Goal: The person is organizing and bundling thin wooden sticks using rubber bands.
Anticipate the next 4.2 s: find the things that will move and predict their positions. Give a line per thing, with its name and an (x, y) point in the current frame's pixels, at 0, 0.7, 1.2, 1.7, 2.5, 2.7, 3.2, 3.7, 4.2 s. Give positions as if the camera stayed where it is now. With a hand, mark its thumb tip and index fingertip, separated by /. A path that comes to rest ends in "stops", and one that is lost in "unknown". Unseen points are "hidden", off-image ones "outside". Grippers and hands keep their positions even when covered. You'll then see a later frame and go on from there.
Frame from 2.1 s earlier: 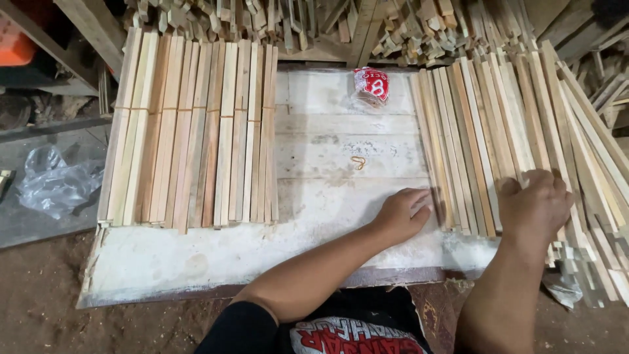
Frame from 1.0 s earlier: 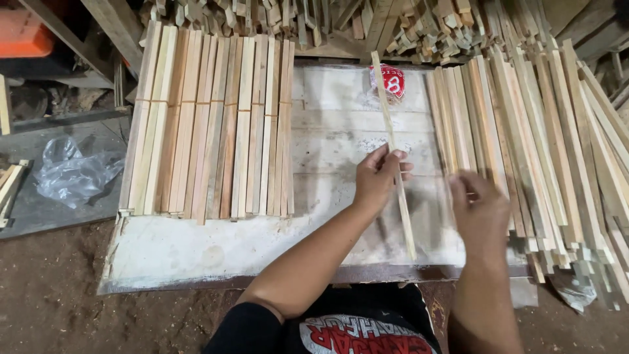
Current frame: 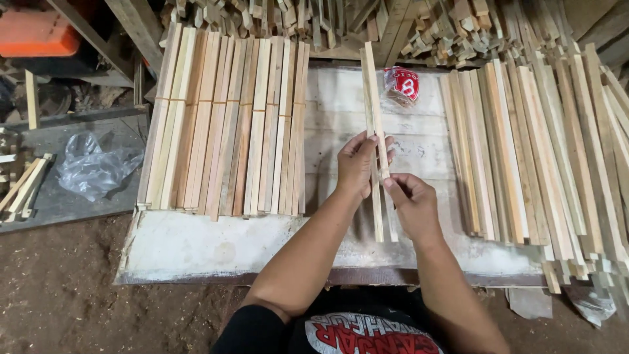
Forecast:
pale wooden stick bundle: (377, 143) (368, 144) (366, 150) (364, 140) (358, 144) (361, 148) (377, 155) (377, 155) (392, 163)
tan rubber band: (383, 162) (383, 162) (383, 162) (383, 162) (383, 162) (385, 165) (400, 153) (397, 163) (432, 81)
left hand: (378, 137)/(376, 132) (373, 130)/(377, 128) (367, 133)/(374, 133) (365, 129)/(375, 129) (355, 129)/(368, 138) (357, 132)/(370, 142) (398, 156)/(392, 159) (393, 158)/(389, 162) (398, 150)/(405, 171)
right hand: (388, 182)/(386, 180) (372, 204)/(367, 197) (383, 251)/(400, 186) (370, 226)/(366, 227) (404, 165)/(403, 161) (391, 167)/(392, 165) (403, 151)/(394, 157) (435, 148)/(425, 166) (431, 86)/(439, 72)

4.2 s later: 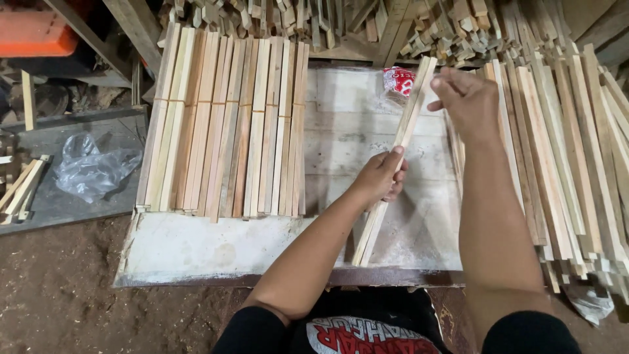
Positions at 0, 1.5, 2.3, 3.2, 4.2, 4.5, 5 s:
pale wooden stick bundle: (395, 161) (377, 141) (402, 154) (385, 147) (413, 129) (417, 130) (417, 133)
tan rubber band: (434, 79) (379, 102) (413, 82) (387, 114) (417, 119) (418, 123) (420, 125)
left hand: (401, 148)/(407, 169) (377, 131)/(387, 151) (405, 146)/(409, 168) (388, 137)/(398, 156) (406, 159)/(412, 173) stops
right hand: (434, 83)/(442, 69) (404, 84)/(412, 64) (400, 43)/(397, 52) (393, 99)/(376, 107) (423, 108)/(411, 113) (435, 113)/(410, 118) (423, 123)/(411, 122)

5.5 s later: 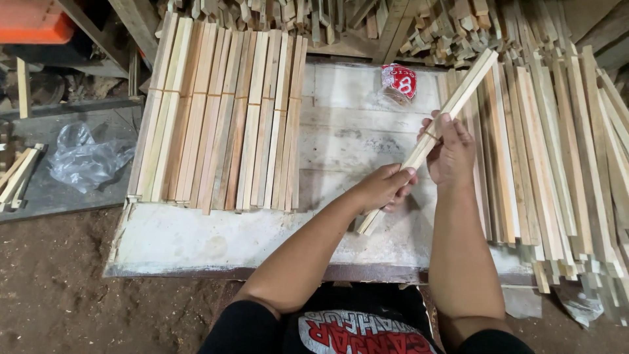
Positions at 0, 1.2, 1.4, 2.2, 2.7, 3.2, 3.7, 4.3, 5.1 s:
pale wooden stick bundle: (427, 142) (304, 130) (231, 120) (199, 112) stops
tan rubber band: (431, 136) (309, 118) (234, 103) (198, 92) stops
left hand: (411, 171)/(413, 183) (259, 246)/(246, 217) (198, 226)/(179, 217) (174, 192)/(161, 190) (172, 192)/(129, 180) (176, 194)/(138, 180) (329, 215)/(311, 183) (426, 187)/(421, 167) (419, 186)/(417, 169)
right hand: (444, 114)/(437, 116) (307, 92)/(312, 90) (218, 79)/(232, 76) (186, 74)/(201, 60) (193, 76)/(205, 61) (199, 110)/(200, 82) (395, 137)/(408, 123) (483, 186)/(515, 181) (496, 187)/(489, 186)

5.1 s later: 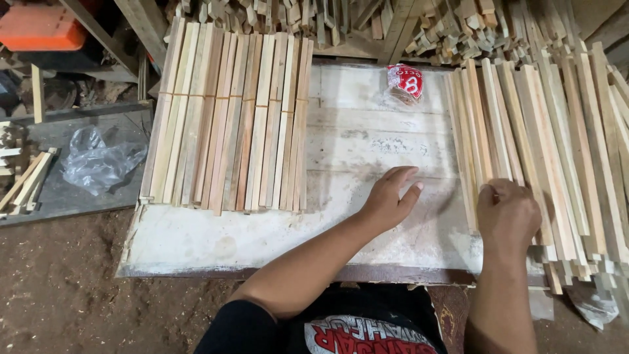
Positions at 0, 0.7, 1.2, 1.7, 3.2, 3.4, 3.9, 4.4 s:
orange-tan wooden stick bundle: (484, 148) (381, 159) (372, 161) (368, 160) (363, 157) (364, 158) (364, 152) (358, 146)
left hand: (419, 186)/(417, 169) (382, 156)/(388, 156) (375, 152)/(379, 154) (369, 150)/(374, 152) (369, 145)/(374, 146) (370, 146)/(374, 147) (369, 146)/(374, 147) (360, 137)/(373, 143)
right hand: (497, 186)/(490, 185) (468, 182)/(489, 175) (533, 193)/(520, 214) (463, 177)/(467, 171) (382, 222)/(388, 191) (363, 258)/(380, 206) (368, 251)/(384, 204) (370, 229)/(365, 230)

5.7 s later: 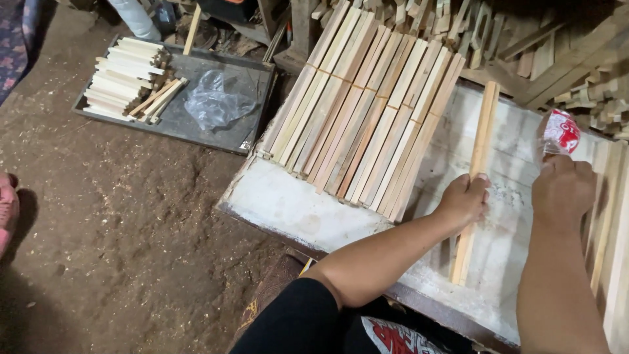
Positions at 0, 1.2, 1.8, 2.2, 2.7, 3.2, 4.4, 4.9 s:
orange-tan wooden stick bundle: (476, 183) (478, 182) (488, 188) (484, 195) (467, 211) (463, 203) (492, 212) (486, 214)
tan rubber band: hidden (499, 191) (522, 125) (525, 107) (500, 119) (486, 131) (526, 138) (510, 159)
left hand: (482, 173)/(487, 187) (495, 186)/(481, 194) (492, 183)/(494, 207) (493, 194)/(491, 214) (483, 187)/(482, 205) (478, 174)/(480, 191) (506, 200)/(504, 218) (500, 196)/(507, 215)
right hand: (557, 169)/(554, 164) (531, 185)/(535, 203) (524, 122)/(533, 111) (519, 100)/(526, 96) (498, 117)/(503, 114) (499, 126)/(501, 120) (514, 111)/(517, 103) (513, 144)/(491, 158)

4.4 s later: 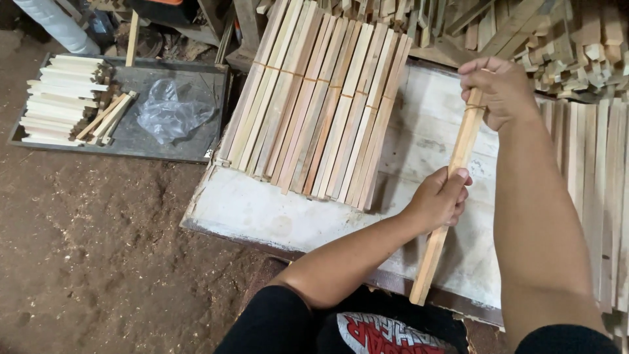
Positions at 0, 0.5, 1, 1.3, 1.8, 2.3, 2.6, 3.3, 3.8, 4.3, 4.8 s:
orange-tan wooden stick bundle: (453, 183) (448, 185) (445, 187) (516, 148) (497, 144) (497, 151) (491, 155) (488, 160) (478, 162) (318, 95) (285, 93)
tan rubber band: (475, 106) (463, 129) (515, 116) (552, 106) (516, 118) (505, 142) (496, 148) (491, 156) (486, 143) (322, 76) (287, 74)
left hand: (464, 169)/(465, 187) (459, 167)/(467, 183) (458, 164)/(461, 184) (484, 192)/(483, 211) (474, 185)/(476, 203) (474, 190)/(475, 207) (472, 190)/(473, 207) (472, 193)/(473, 208) (464, 200)/(460, 205) (296, 200)/(288, 189) (272, 183)/(264, 176)
right hand: (460, 82)/(462, 73) (463, 114)/(445, 130) (457, 131)/(441, 141) (599, 67)/(558, 70) (550, 102)/(510, 99) (536, 123)/(497, 122) (510, 135)/(483, 139) (494, 145)/(489, 145) (490, 146)/(494, 145) (329, 76)/(339, 78) (299, 75)/(307, 75)

